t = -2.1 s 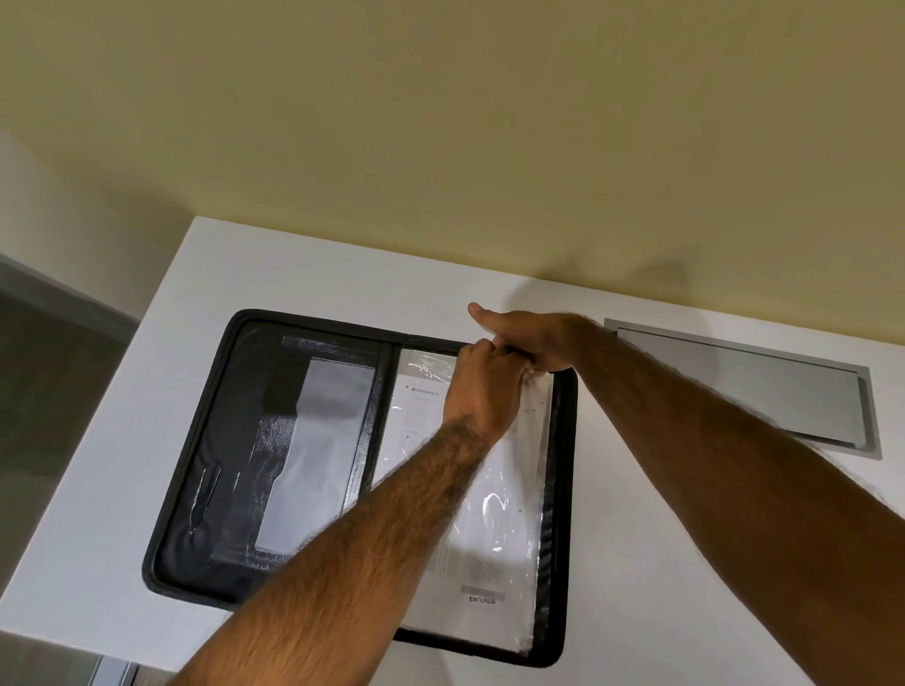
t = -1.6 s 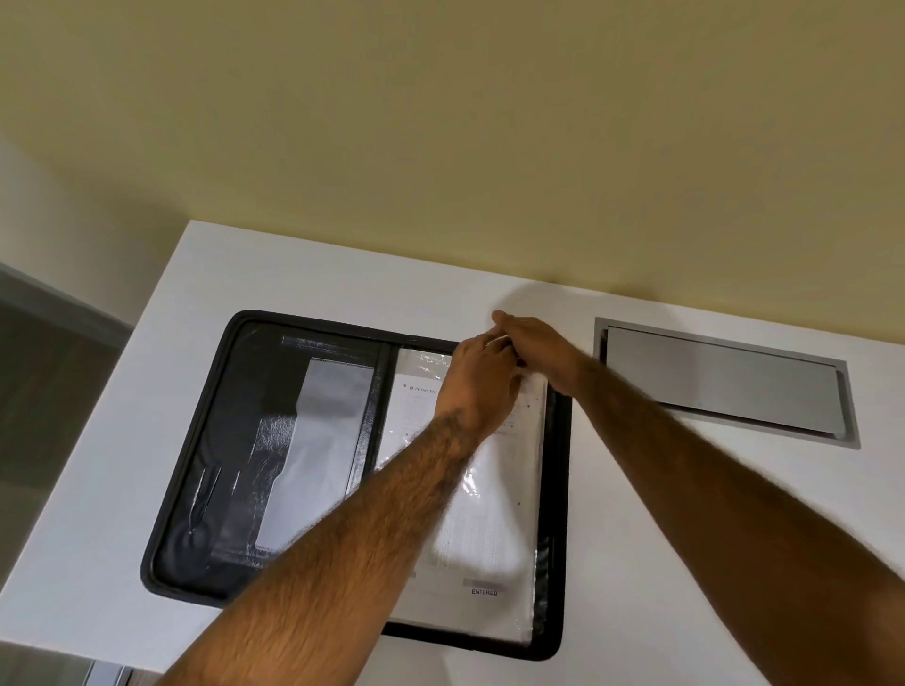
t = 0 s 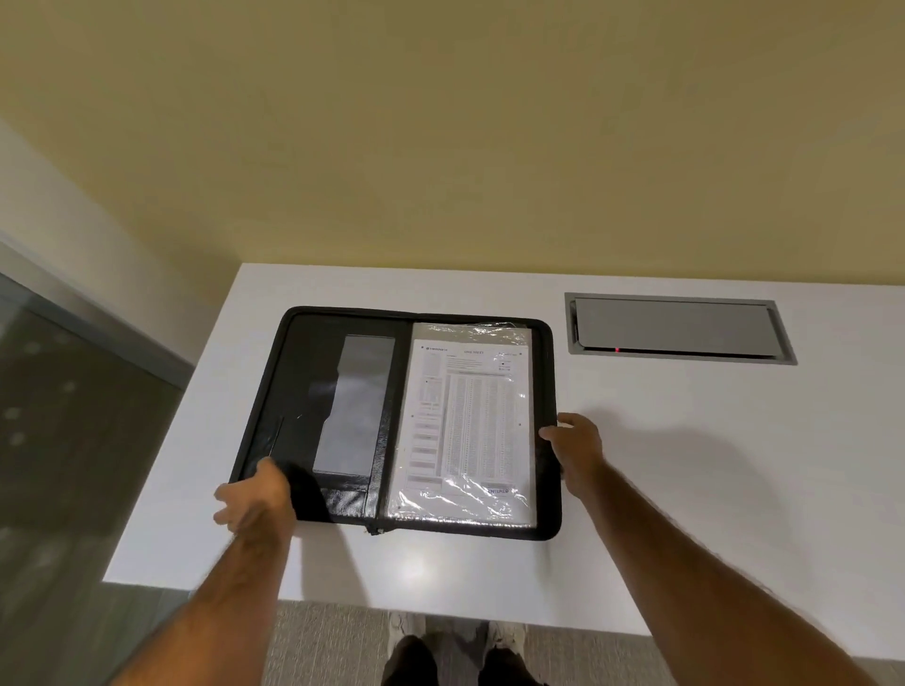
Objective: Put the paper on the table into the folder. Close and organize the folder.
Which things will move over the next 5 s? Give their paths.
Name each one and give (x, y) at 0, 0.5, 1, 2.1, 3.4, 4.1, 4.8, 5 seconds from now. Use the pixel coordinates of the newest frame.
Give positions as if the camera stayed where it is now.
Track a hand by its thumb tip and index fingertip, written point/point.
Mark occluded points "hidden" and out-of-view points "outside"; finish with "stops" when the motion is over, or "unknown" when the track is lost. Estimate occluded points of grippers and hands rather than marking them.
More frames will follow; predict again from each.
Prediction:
black zip portfolio folder with blue stripe: (399, 421) (401, 396) (439, 379) (483, 382) stops
right hand: (544, 439)/(549, 425) (556, 417)/(551, 401) (556, 362)/(552, 379) (563, 400)/(557, 418) (394, 490)/(397, 496) (442, 483)/(459, 471) (541, 486)/(542, 498) (566, 480)/(567, 494)

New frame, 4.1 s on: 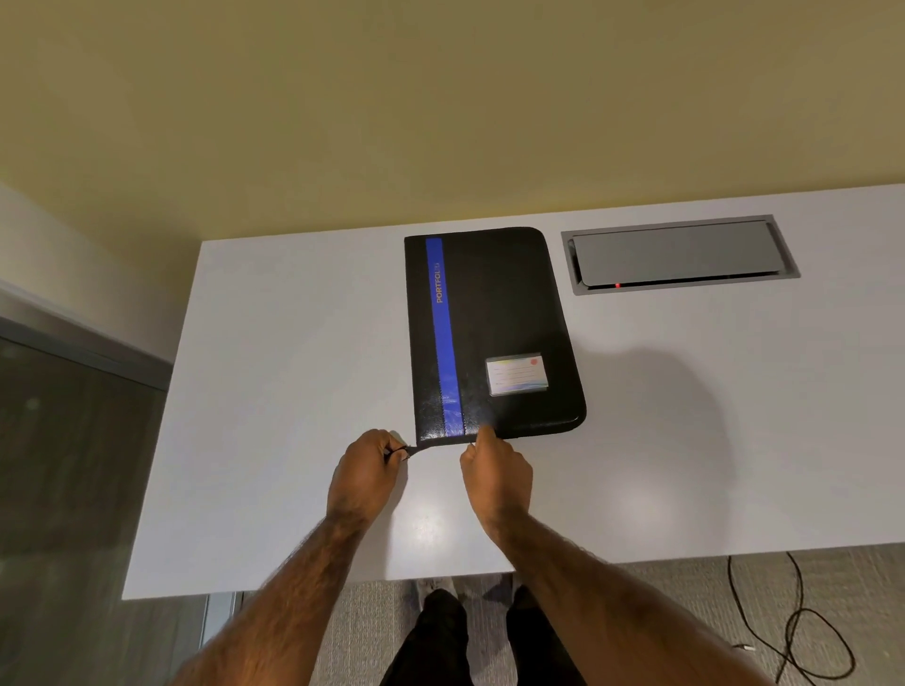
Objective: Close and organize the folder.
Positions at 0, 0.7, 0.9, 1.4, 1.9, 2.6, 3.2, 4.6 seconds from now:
black zip portfolio folder with blue stripe: (489, 335) (492, 336) (494, 335) (496, 333) (497, 323) (495, 329) (499, 329) (505, 346)
left hand: (397, 451)/(402, 455) (394, 451)/(397, 456) (392, 448)/(395, 455) (391, 449)/(400, 449) (532, 373)/(559, 342) (558, 412)/(586, 403) (585, 410)/(616, 393) (571, 270)/(563, 260)
right hand: (465, 445)/(480, 431) (566, 433)/(569, 445) (591, 423)/(594, 437) (589, 393)/(598, 399) (587, 391)/(592, 398) (592, 381)/(601, 385) (585, 320)/(583, 307) (564, 299)/(569, 306)

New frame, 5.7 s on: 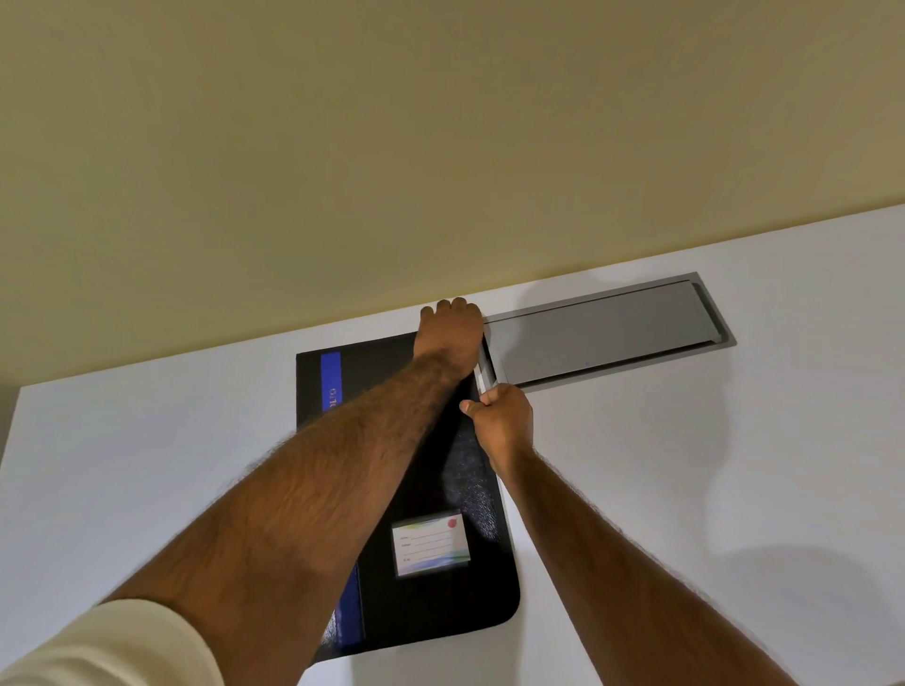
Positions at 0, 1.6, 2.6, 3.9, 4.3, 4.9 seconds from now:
black zip portfolio folder with blue stripe: (410, 488) (401, 484) (396, 487) (404, 452) (401, 449) (401, 444)
left hand: (457, 337)/(463, 314) (280, 352)/(273, 356) (310, 508)/(310, 513) (312, 469)/(312, 473) (311, 464)/(311, 467) (322, 472)/(308, 457)
right hand: (468, 404)/(484, 410) (466, 398)/(475, 413) (477, 491)/(476, 483) (488, 443)/(486, 432) (484, 440)/(481, 430) (478, 431)/(480, 424)

